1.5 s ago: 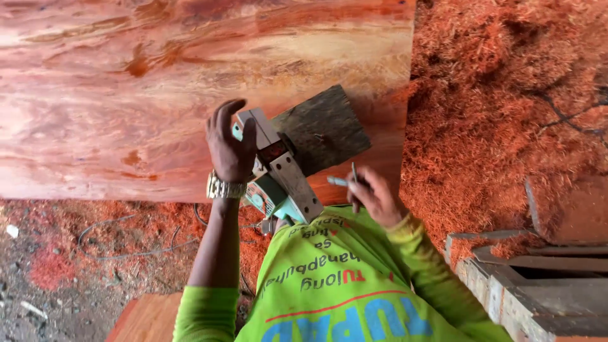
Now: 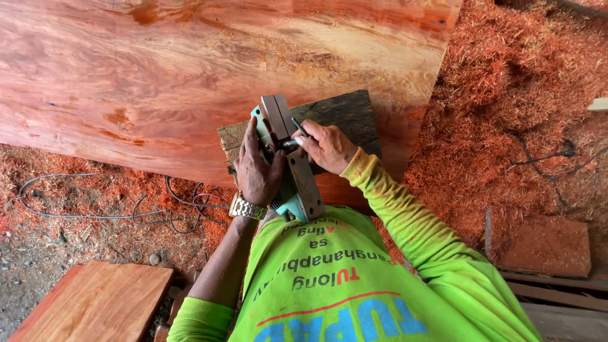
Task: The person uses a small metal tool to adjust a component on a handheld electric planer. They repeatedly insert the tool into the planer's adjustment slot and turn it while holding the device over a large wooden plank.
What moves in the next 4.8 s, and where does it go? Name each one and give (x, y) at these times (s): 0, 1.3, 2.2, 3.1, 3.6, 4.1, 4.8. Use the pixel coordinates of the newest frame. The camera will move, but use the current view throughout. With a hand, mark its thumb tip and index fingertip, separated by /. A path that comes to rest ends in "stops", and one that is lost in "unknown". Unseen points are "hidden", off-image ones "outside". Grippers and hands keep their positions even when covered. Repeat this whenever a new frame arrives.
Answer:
teal electric planer: (287, 161) (294, 167) (283, 164) (282, 176) (289, 176) (298, 168) (288, 176)
metal T-handle socket wrench: (296, 139) hidden hidden (311, 132) (313, 129) (300, 145) (313, 144)
left hand: (282, 154)/(253, 118) (297, 115)/(280, 75) (306, 115)/(279, 79) (311, 156)/(300, 143) (305, 138)/(303, 129) (313, 127)/(310, 115) (310, 140)/(307, 131)
right hand: (301, 138)/(300, 139) (295, 122)/(304, 142) (297, 146)/(301, 138) (314, 126)/(309, 126) (317, 122)/(312, 133) (293, 132)/(298, 146) (306, 134)/(301, 139)

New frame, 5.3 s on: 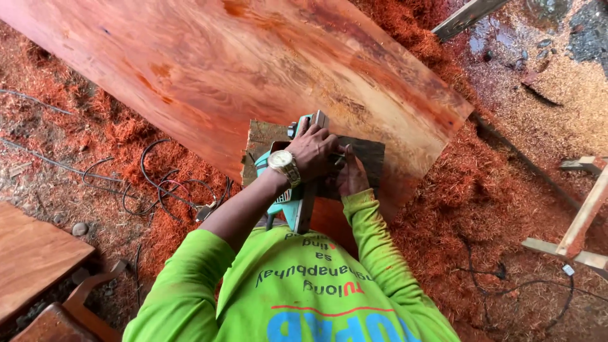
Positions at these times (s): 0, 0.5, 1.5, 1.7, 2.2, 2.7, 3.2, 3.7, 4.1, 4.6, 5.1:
metal T-handle socket wrench: (341, 158) (339, 149) (344, 153) (344, 153) (345, 154) (346, 152) (343, 149) (372, 155) (384, 180) (397, 179) (385, 180)
left hand: (332, 157)/(331, 144) (337, 152)/(329, 137) (334, 167)/(330, 151) (337, 153)/(335, 146) (338, 153)/(335, 146) (338, 156)/(332, 145) (323, 153)/(323, 144) (345, 156)/(344, 151) (374, 169)/(367, 168) (378, 167)/(379, 165) (366, 161)/(364, 163)
right hand: (344, 141)/(329, 138) (349, 138)/(332, 138) (354, 140)/(339, 137) (356, 145)/(340, 140) (358, 148)/(341, 141) (360, 141)/(341, 136) (356, 147)/(350, 141) (376, 153)/(374, 148) (389, 179)/(385, 179) (409, 178)/(403, 177) (391, 182)/(392, 181)

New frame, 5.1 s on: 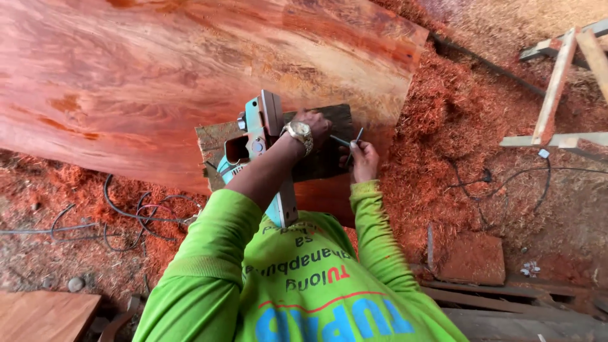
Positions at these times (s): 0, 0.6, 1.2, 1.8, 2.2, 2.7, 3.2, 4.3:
metal T-handle socket wrench: (348, 143) (334, 146) (297, 170) (334, 162) (342, 164) (302, 167) (298, 163) (338, 202)
rusty blade clamp plate: hidden (282, 139) (282, 140) (322, 127) (323, 143) stops
slotted silver planer blade: hidden hidden hidden (271, 141) (271, 141) hidden hidden (308, 164)
left hand: (324, 130)/(323, 132) (264, 132)/(261, 121) (286, 179)/(273, 147) (262, 176)/(255, 150) (274, 180)/(264, 153) (284, 183)/(267, 150) (291, 182)/(268, 150) (296, 172)/(301, 153)
right hand: (354, 143)/(355, 142) (341, 142)/(340, 136) (283, 150)/(279, 135) (320, 139)/(322, 141) (336, 141)/(337, 140) (286, 146)/(281, 140) (284, 145)/(279, 141) (311, 173)/(314, 186)

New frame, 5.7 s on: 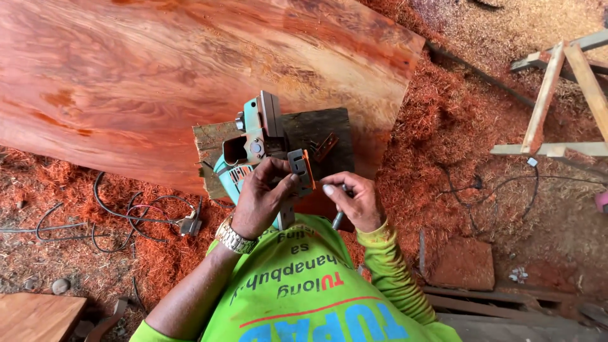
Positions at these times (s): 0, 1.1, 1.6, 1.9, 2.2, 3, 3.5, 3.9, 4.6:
metal T-handle socket wrench: (340, 212) (323, 206) (350, 172) (341, 206) (346, 206) (346, 205) (342, 205) (333, 205) (323, 207)
slotted silver planer blade: (302, 171) (305, 173) (308, 174) (309, 174) (323, 172) (327, 176) (325, 177) (317, 170) (303, 175)
left hand: (299, 180)/(297, 172) (298, 176)/(297, 168) (300, 179)/(300, 170) (301, 175)/(304, 168) (314, 175)/(321, 151) (313, 160)/(317, 155) (316, 161)/(321, 154) (316, 173)/(321, 148) (293, 149)/(302, 152)
right hand: (325, 190)/(323, 182) (310, 183)/(309, 182) (346, 135)/(340, 129) (322, 174)/(319, 169) (327, 175)/(327, 173) (332, 171)/(329, 182) (330, 170)/(326, 180) (323, 167)/(319, 175) (309, 170)/(302, 175)

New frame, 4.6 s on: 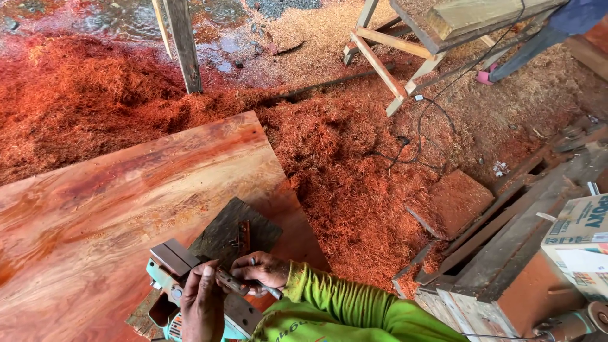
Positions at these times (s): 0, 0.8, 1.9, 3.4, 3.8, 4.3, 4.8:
teal electric planer: (185, 290) (201, 290) outside (185, 328) (192, 320) (190, 318) (177, 317)
metal T-handle socket wrench: (270, 289) (259, 249) (228, 326) (245, 292) (237, 292) (235, 292) (232, 303)
slotted silver planer blade: (231, 281) (235, 237) (229, 247) stops
left hand: (207, 271)/(218, 265) (220, 298)/(156, 302) outside outside (180, 341)/outside (173, 317)/(125, 328) (158, 315)/(115, 329)
right hand: (236, 272)/(233, 280) (240, 233)/(241, 232) outside/(170, 316) (216, 288)/(210, 288) (205, 278)/(216, 285) (204, 281)/(225, 287) (201, 294)/(180, 295)

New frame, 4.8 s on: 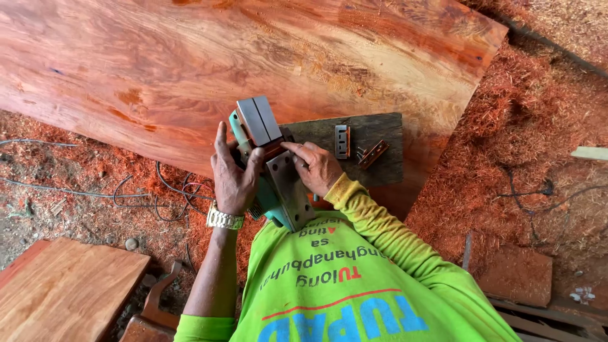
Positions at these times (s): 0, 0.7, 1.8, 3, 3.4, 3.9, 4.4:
metal T-handle socket wrench: (314, 193) (302, 144) (293, 140) (295, 139) hidden hidden hidden
left hand: (261, 149)/(220, 125) (260, 152)/(229, 126) (264, 150)/(231, 123) (290, 117)/(260, 93) (278, 120)/(259, 97) (276, 115)/(240, 75) (285, 135)/(291, 110)
right hand: (297, 160)/(282, 145) (305, 148)/(303, 138) (297, 141)/(291, 136) (284, 126)/(292, 141) (279, 137)/(277, 130) (277, 136)/(292, 134) (291, 118)/(297, 119)

